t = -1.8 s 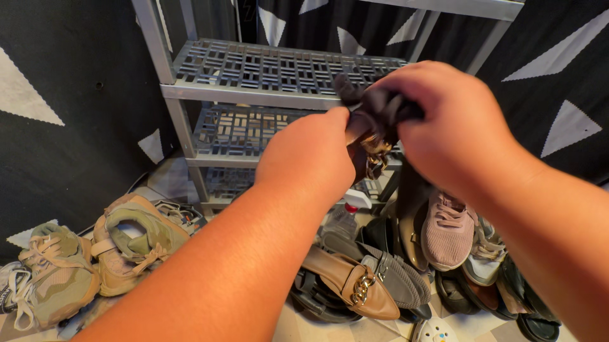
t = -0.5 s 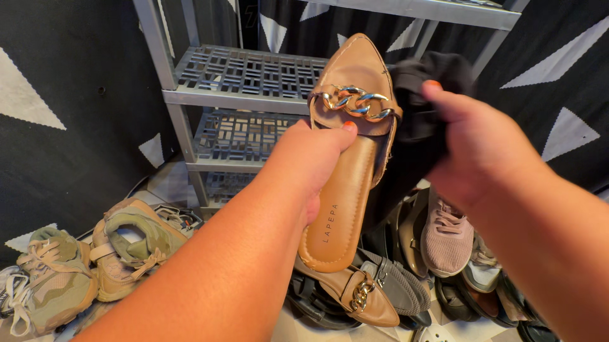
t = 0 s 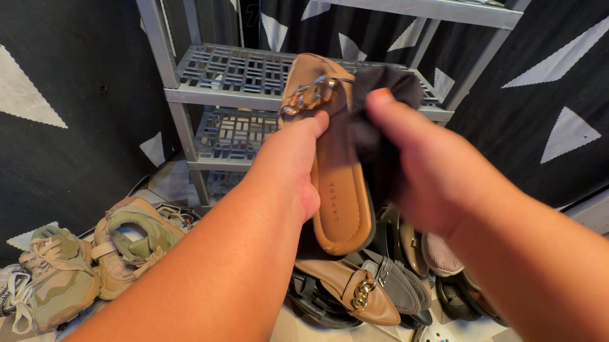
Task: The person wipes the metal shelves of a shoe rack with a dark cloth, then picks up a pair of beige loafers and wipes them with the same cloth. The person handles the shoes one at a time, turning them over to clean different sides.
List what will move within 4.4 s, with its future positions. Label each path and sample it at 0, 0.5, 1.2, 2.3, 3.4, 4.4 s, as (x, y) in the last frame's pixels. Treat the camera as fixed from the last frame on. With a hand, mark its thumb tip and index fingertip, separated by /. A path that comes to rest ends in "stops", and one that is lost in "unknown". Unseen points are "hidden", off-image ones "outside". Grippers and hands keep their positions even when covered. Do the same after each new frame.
beige loafer with gold chain: (328, 152) (336, 120) (261, 86) (282, 93) (270, 99) (308, 111)
dark cloth: (381, 123) (369, 182) (315, 140) (324, 136) (319, 152) (388, 220)
left hand: (318, 108)/(333, 110) (324, 88)/(327, 87) (220, 68)/(307, 79) (252, 75)/(322, 83) (234, 87)/(299, 96) (285, 87)/(294, 93)
right hand: (373, 111)/(344, 117) (370, 114)/(361, 133) (331, 179)/(313, 141) (334, 167)/(323, 135) (317, 187)/(303, 151) (386, 138)/(384, 152)

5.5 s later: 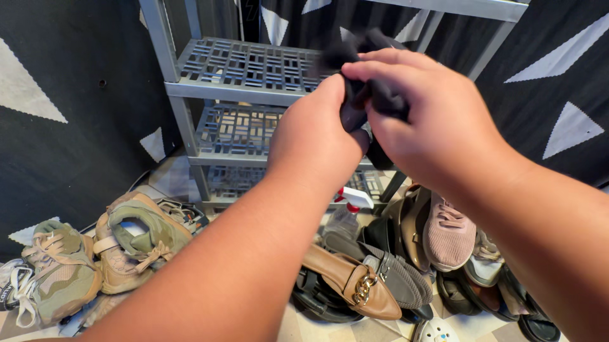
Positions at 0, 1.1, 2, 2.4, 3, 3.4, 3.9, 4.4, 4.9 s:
beige loafer with gold chain: (356, 128) (348, 126) (315, 151) (313, 143) (322, 136) (274, 111) (264, 105) (344, 125) (327, 99)
dark cloth: (366, 85) (413, 130) (360, 132) (365, 128) (377, 113) (396, 171) (363, 118) (372, 96) (371, 85)
left hand: (355, 138)/(347, 98) (335, 152)/(326, 125) (321, 101)/(338, 105) (319, 96)/(335, 103) (337, 112)/(342, 102) (344, 96)/(350, 108) (344, 99)/(345, 105) (334, 76)/(351, 75) (300, 65)/(318, 62)
right hand: (392, 104)/(379, 69) (418, 101)/(441, 89) (365, 180)/(353, 102) (374, 170)/(357, 121) (377, 118)/(366, 85) (403, 119)/(401, 101) (376, 120)/(349, 89) (383, 126)/(367, 73) (372, 93)/(381, 55)

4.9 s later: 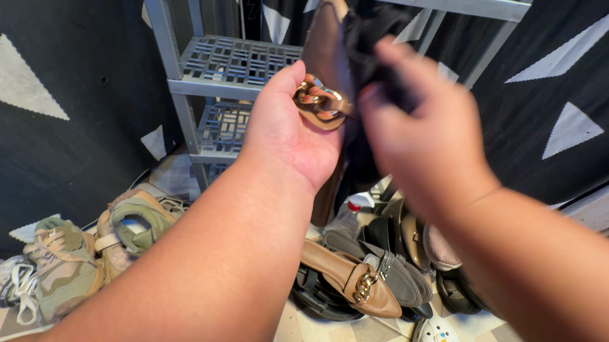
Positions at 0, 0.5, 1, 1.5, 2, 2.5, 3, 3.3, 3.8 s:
beige loafer with gold chain: (325, 100) (323, 118) (335, 155) (313, 177) (302, 208) (386, 198) (406, 224) (387, 209) (372, 197)
dark cloth: (369, 85) (374, 127) (357, 128) (403, 231) (379, 286) (408, 295) (410, 297) (389, 261) (374, 243)
left hand: (298, 66)/(317, 63) (290, 93)/(309, 82) (323, 110)/(337, 108) (351, 160)/(347, 163) (342, 210)/(325, 197) (333, 190)/(319, 173) (345, 196)/(334, 183) (333, 204)/(324, 191) (330, 207)/(321, 198)
right hand: (371, 94)/(380, 55) (369, 104)/(372, 70) (368, 149)/(357, 113) (407, 180)/(403, 173) (368, 231)/(362, 238) (424, 244)/(415, 249) (429, 261)/(419, 263) (427, 254)/(419, 252) (390, 221)/(382, 218)

